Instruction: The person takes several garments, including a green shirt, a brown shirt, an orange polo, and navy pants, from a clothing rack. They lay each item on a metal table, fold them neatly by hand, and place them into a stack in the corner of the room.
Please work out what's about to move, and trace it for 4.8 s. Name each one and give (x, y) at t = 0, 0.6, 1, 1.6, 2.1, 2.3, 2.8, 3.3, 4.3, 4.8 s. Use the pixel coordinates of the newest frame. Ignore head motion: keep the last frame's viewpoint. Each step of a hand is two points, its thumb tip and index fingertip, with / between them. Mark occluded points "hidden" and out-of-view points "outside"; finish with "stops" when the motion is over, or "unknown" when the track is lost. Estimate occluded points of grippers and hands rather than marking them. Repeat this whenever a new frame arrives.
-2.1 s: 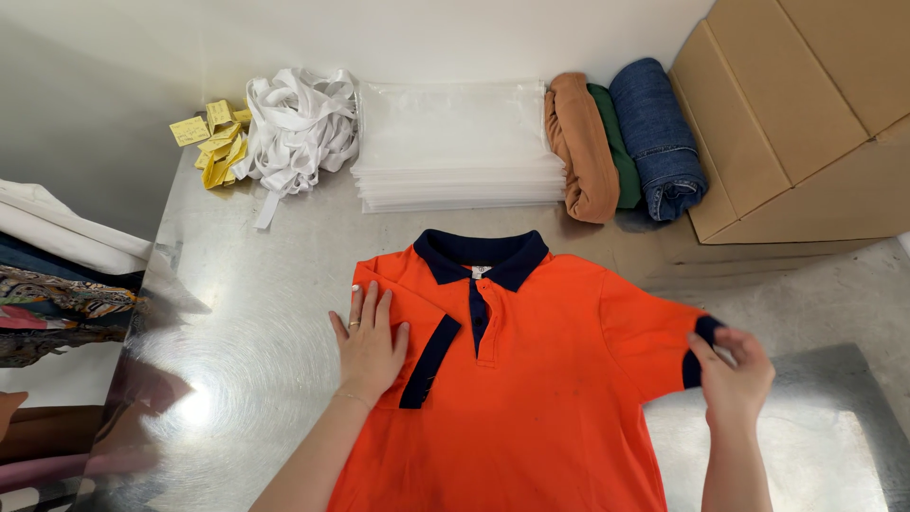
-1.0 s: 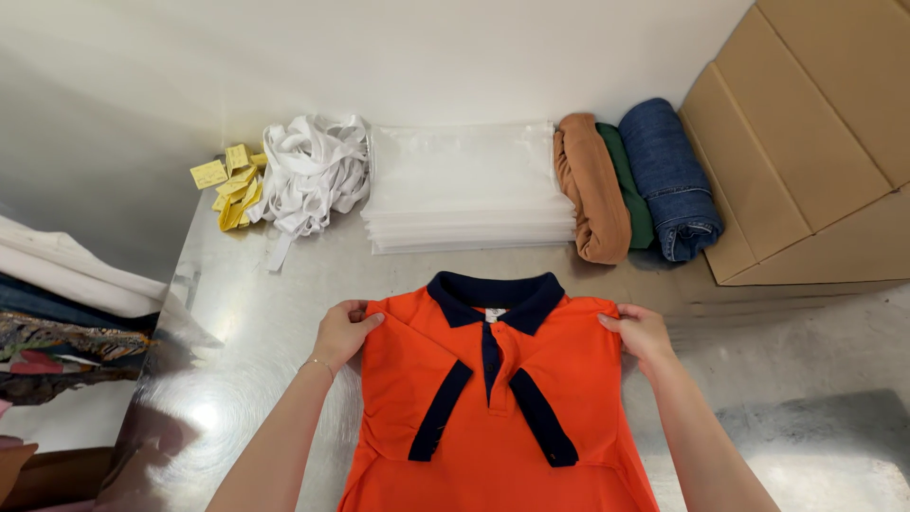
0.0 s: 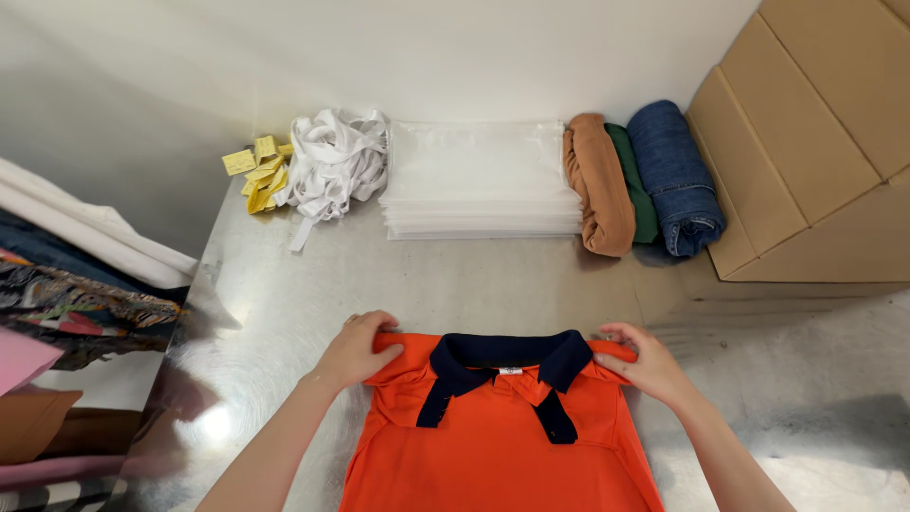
orange polo shirt: (498, 430) (502, 465) (497, 477) outside outside outside outside outside outside outside
left hand: (397, 347)/(398, 333) (372, 419)/(379, 410) (403, 420)/(413, 371) (404, 486)/(400, 464) (390, 490)/(403, 480) outside outside/(392, 505) outside outside outside
right hand: (601, 357)/(600, 338) (633, 439)/(619, 425) (587, 420)/(580, 387) (602, 474)/(606, 446) (628, 503)/(593, 456) outside outside/(618, 496) outside outside/(592, 509) outside/(492, 508)

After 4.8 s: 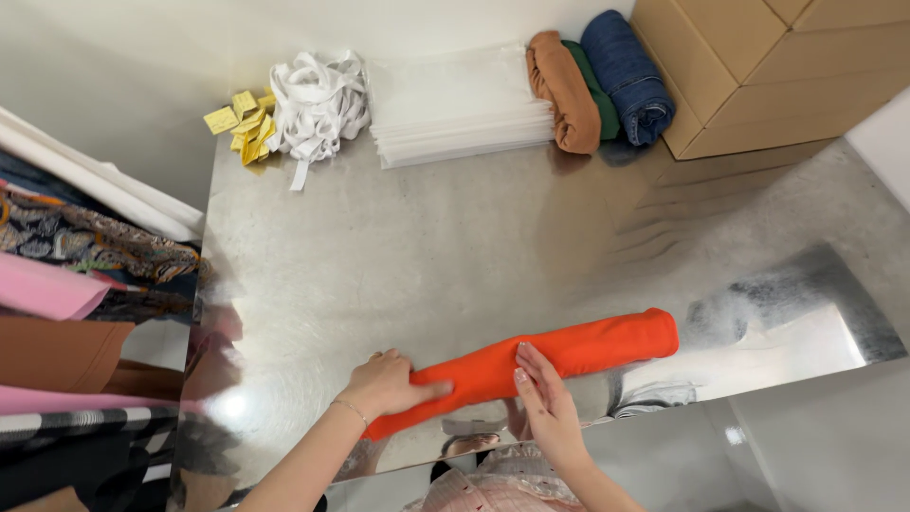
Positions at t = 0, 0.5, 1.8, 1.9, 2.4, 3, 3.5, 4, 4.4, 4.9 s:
orange polo shirt: (515, 367) (593, 336) (617, 213) (649, 162) (672, 16) (659, 19) (657, 28) stops
left hand: (456, 391)/(409, 391) (576, 305)/(579, 327) (645, 173)/(635, 192) (670, 116)/(656, 141) outside/(615, 18) (654, 7)/outside (541, 94)/(501, 73) outside/(211, 488) unknown
right hand: (518, 376)/(521, 346) (592, 344)/(557, 341) (618, 254)/(620, 232) (648, 199)/(645, 177) (653, 91)/(666, 53) (637, 82)/(639, 48) outside (177, 397)/(143, 408) outside unknown

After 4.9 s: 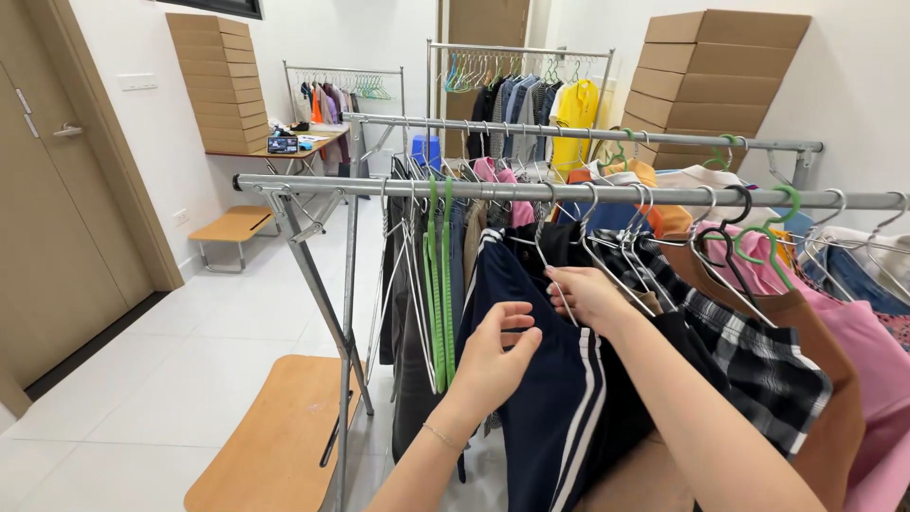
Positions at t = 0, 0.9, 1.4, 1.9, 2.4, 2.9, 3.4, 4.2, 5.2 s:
navy pants with white stripes: (540, 391) (544, 467) (493, 498) outside outside outside outside hidden hidden
white wire hanger: (547, 266) (572, 359) (547, 297) (483, 306) (467, 313) (467, 313) hidden hidden hidden
left hand: (538, 335)/(531, 311) (632, 505)/(617, 492) (511, 465)/(483, 487) (471, 481)/(488, 491) outside outside outside unknown
right hand: (545, 267)/(543, 273) (541, 339)/(547, 349) (522, 247)/(526, 264) (479, 268)/(484, 263) outside outside unknown

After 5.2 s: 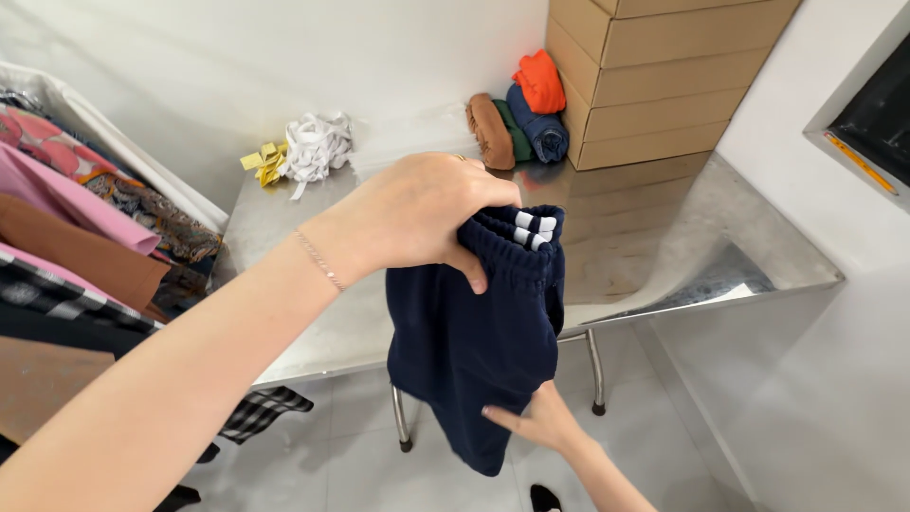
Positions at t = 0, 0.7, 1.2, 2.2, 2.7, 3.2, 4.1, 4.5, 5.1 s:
navy pants with white stripes: (476, 334) (424, 309) (424, 276) (455, 268) (523, 259) (526, 236) (528, 233) (539, 238) (521, 259)
left hand: (479, 297)/(490, 228) (297, 240)/(318, 159) (198, 239)/(177, 236) (510, 273)/(511, 247) (550, 252)/(549, 229) (553, 241)/(550, 207) (685, 271)/(704, 241) (692, 172)/(681, 164) (588, 206)/(566, 219)
right hand: (486, 408)/(505, 353) (561, 412)/(569, 400) (592, 219)/(592, 218) (696, 329)/(717, 327) (736, 292)/(737, 301) (742, 234)/(742, 230) (749, 270)/(755, 275) (749, 239)/(755, 239) (712, 188)/(718, 203)

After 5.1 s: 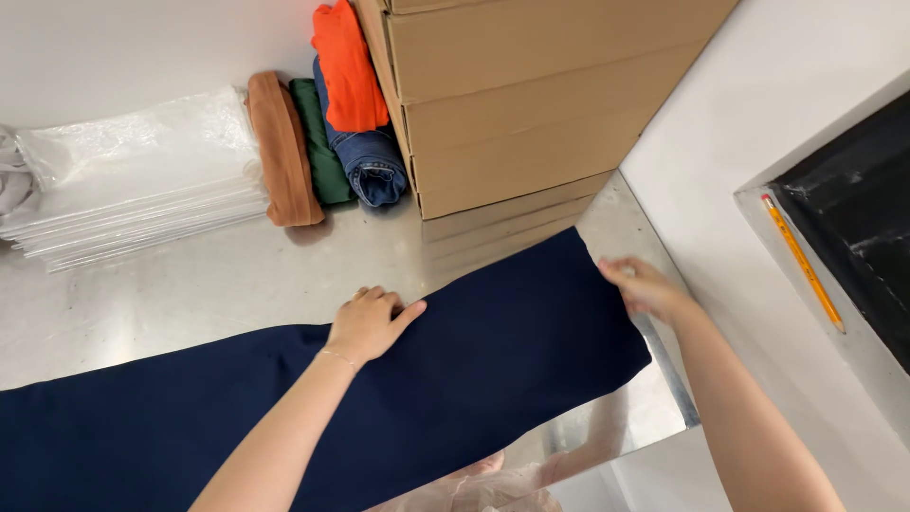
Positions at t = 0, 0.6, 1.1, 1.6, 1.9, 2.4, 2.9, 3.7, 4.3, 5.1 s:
navy pants with white stripes: (313, 420) (303, 417) (283, 437) (257, 453) (252, 442) (252, 429) (262, 432) (287, 435) (195, 440) (173, 455)
left hand: (421, 306)/(398, 314) (387, 391)/(373, 371) (226, 442)/(199, 429) (151, 396)/(144, 375) (191, 357)/(193, 346) (229, 345)/(209, 336) outside (108, 488)/(72, 468) outside outside
right hand: (602, 260)/(610, 267) (595, 341)/(613, 329) (648, 350)/(670, 370) (557, 324)/(578, 302) (607, 291)/(641, 294) (623, 296)/(644, 311) (642, 337)/(645, 343) (440, 347)/(455, 310) (356, 335)/(383, 297) (177, 398)/(189, 358)

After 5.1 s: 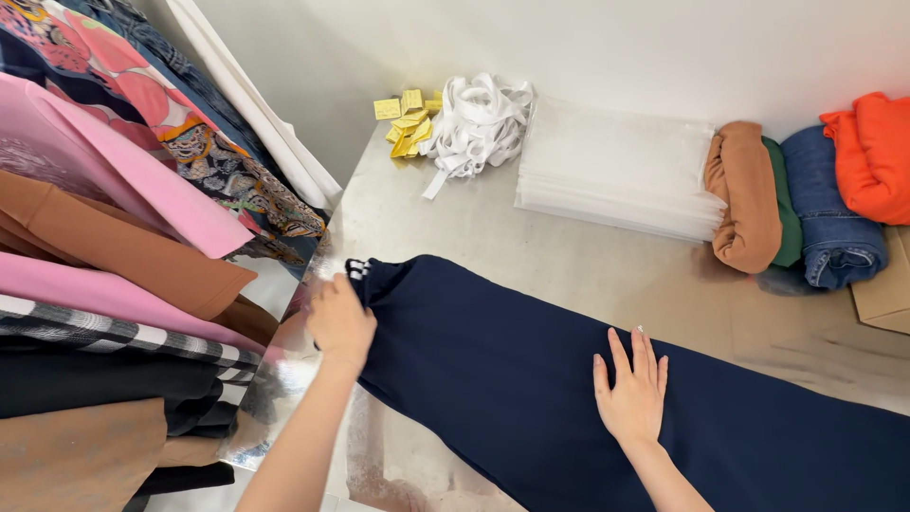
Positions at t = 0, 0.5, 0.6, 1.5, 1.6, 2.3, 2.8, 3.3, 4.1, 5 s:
navy pants with white stripes: (611, 412) (618, 416) (619, 414) (649, 428) (645, 428) (551, 398) (587, 414) (655, 439) (758, 464) (827, 482)
left hand: (362, 310)/(345, 292) (404, 313)/(375, 293) (408, 312)/(376, 302) (460, 385)/(478, 349) (457, 392)/(478, 352) (464, 406)/(462, 372) (482, 387)/(459, 346) (493, 405)/(518, 394) (557, 363)/(578, 374) (591, 373)/(643, 396)
right hand: (600, 360)/(612, 331) (600, 358)/(612, 329) (600, 357)/(612, 329) (560, 348)/(566, 315) (518, 343)/(494, 302) (497, 329)/(460, 313) (457, 314)/(451, 324) (569, 352)/(546, 353) (516, 430)/(570, 409) (638, 475)/(648, 445)

